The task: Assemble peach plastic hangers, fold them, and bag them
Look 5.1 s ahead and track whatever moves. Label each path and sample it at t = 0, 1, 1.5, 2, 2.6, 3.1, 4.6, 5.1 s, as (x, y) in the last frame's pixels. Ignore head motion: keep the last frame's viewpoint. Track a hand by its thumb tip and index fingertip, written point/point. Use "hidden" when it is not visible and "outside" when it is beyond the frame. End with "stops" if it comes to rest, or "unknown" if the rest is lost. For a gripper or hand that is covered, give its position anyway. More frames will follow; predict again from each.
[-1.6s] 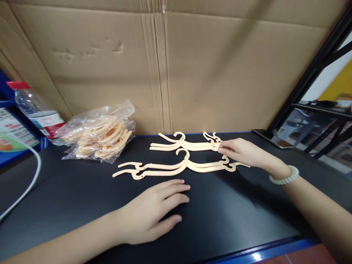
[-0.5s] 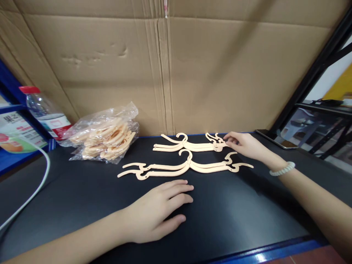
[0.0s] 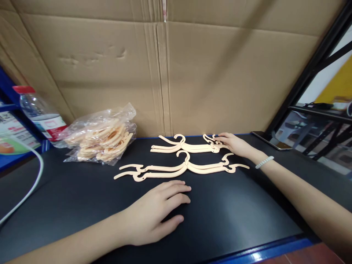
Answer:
peach plastic hanger body: (182, 147) (182, 147) (182, 147) (182, 147) (182, 139) (205, 121) (210, 139) (208, 144)
peach hanger end piece: (211, 139) (212, 134) (180, 174) (163, 170) (151, 167) (121, 158) (122, 131) (132, 141)
left hand: (179, 218)/(193, 207) (181, 214)/(195, 202) (179, 174)/(177, 182) (177, 173)/(171, 182) (170, 169)/(170, 172) (148, 151)/(145, 147) (140, 148)/(138, 156) (144, 148)/(141, 157)
right hand: (222, 143)/(214, 140) (220, 134)/(216, 135) (192, 171)/(189, 167) (208, 154)/(206, 153) (209, 145)/(208, 147) (220, 139)/(220, 139) (226, 145)/(223, 144) (226, 146)/(223, 145)

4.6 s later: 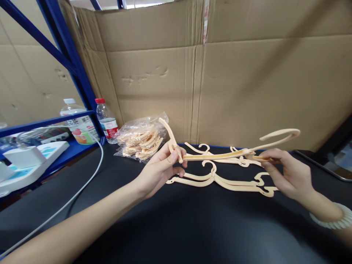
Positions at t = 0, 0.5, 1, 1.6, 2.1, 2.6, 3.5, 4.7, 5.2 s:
peach plastic hanger body: (247, 153) (246, 157) (244, 155) (239, 156) (230, 160) (220, 148) (212, 175) (216, 175) (220, 171)
peach hanger end piece: (171, 137) (176, 145) (177, 146) (177, 149) (177, 150) (166, 154) (158, 191) (166, 174) (171, 171)
left hand: (184, 153)/(179, 160) (185, 153)/(181, 160) (185, 155)/(182, 162) (181, 158)/(183, 164) (185, 159)/(179, 167) (178, 162)/(173, 164) (207, 217)/(217, 201) (207, 221)/(216, 193) (205, 214)/(213, 189)
right hand: (264, 161)/(261, 160) (265, 162)/(261, 161) (264, 162)/(260, 161) (263, 162)/(259, 161) (259, 165)/(253, 164) (254, 167)/(248, 164) (243, 182)/(242, 187) (224, 202)/(221, 174) (226, 191)/(223, 165)

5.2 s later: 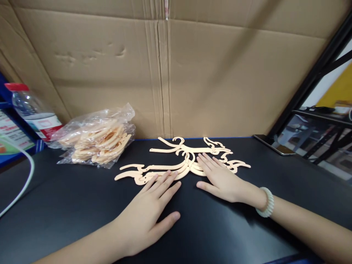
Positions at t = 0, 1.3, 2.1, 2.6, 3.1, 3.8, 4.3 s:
peach hanger end piece: (215, 143) (215, 143) (215, 143) (215, 143) (214, 142) (216, 139) (196, 143)
left hand: (175, 214)/(184, 186) (174, 217)/(183, 193) (174, 215)/(184, 191) (174, 214)/(189, 203) (174, 215)/(189, 205) (173, 215)/(189, 205) (176, 204)/(184, 188)
right hand: (197, 185)/(195, 158) (198, 184)/(195, 160) (198, 184)/(195, 160) (203, 170)/(194, 157) (223, 147)/(217, 147) (225, 149)/(220, 149) (212, 153)/(204, 152)

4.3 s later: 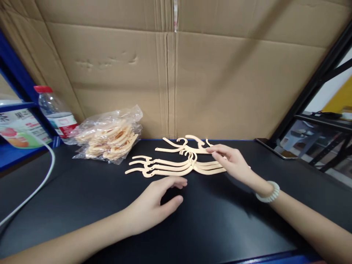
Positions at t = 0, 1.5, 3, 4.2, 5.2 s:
peach plastic hanger body: (184, 147) (194, 132) (209, 141) (199, 146) (196, 130)
peach hanger end piece: (199, 143) (162, 175) (145, 149) (144, 159) (135, 147)
left hand: (180, 197)/(188, 183) (179, 179)/(174, 182) (159, 159)/(153, 160) (153, 175)/(148, 169) (156, 166)/(152, 167)
right hand: (214, 153)/(207, 151) (217, 147)/(215, 145) (230, 151)/(229, 151) (224, 155)/(220, 153) (220, 153)/(214, 149)

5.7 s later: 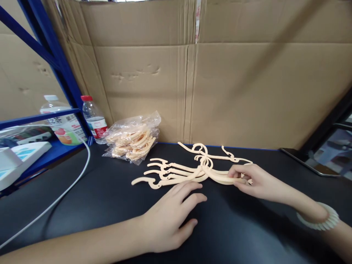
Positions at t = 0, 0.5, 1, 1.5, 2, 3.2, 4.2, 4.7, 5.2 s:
peach plastic hanger body: (205, 169) (208, 180) (210, 178) stops
peach hanger end piece: (150, 182) (157, 176) (159, 174) stops
left hand: (190, 221)/(209, 203) (191, 224)/(209, 211) (190, 218)/(208, 206) (194, 223)/(207, 201) (195, 233)/(213, 211) (197, 233)/(214, 217) (197, 235)/(215, 218) stops
right hand: (235, 182)/(233, 184) (247, 185)/(241, 188) (241, 182)/(233, 178) (237, 181)/(237, 184) (239, 180)/(237, 181) (239, 215)/(232, 206) (240, 214)/(233, 207) (235, 201)/(232, 197) (234, 161)/(229, 154)

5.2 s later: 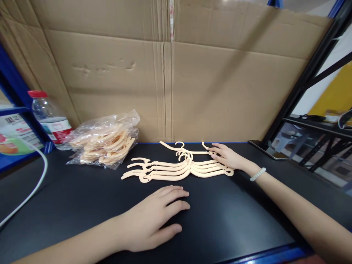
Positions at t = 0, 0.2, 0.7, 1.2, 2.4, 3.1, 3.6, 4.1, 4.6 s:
peach plastic hanger body: (181, 150) (181, 150) (181, 150) (181, 150) (185, 150) (201, 143) (210, 156) (208, 156) (205, 154)
peach hanger end piece: (208, 148) (208, 148) (208, 148) (207, 144) (147, 170) (118, 152) (132, 155) (136, 160) (136, 162)
left hand: (178, 228)/(193, 212) (178, 229)/(193, 213) (177, 231)/(191, 213) (177, 231)/(192, 213) (169, 178)/(165, 181) (150, 154)/(148, 156) (151, 165)/(146, 167) (154, 175)/(147, 173) (159, 175)/(150, 175)
right hand: (212, 156)/(208, 150) (210, 155)/(206, 150) (207, 151)/(207, 153) (202, 142)/(203, 140) (194, 154)/(195, 154) (208, 152)/(203, 146) (213, 160)/(207, 160) stops

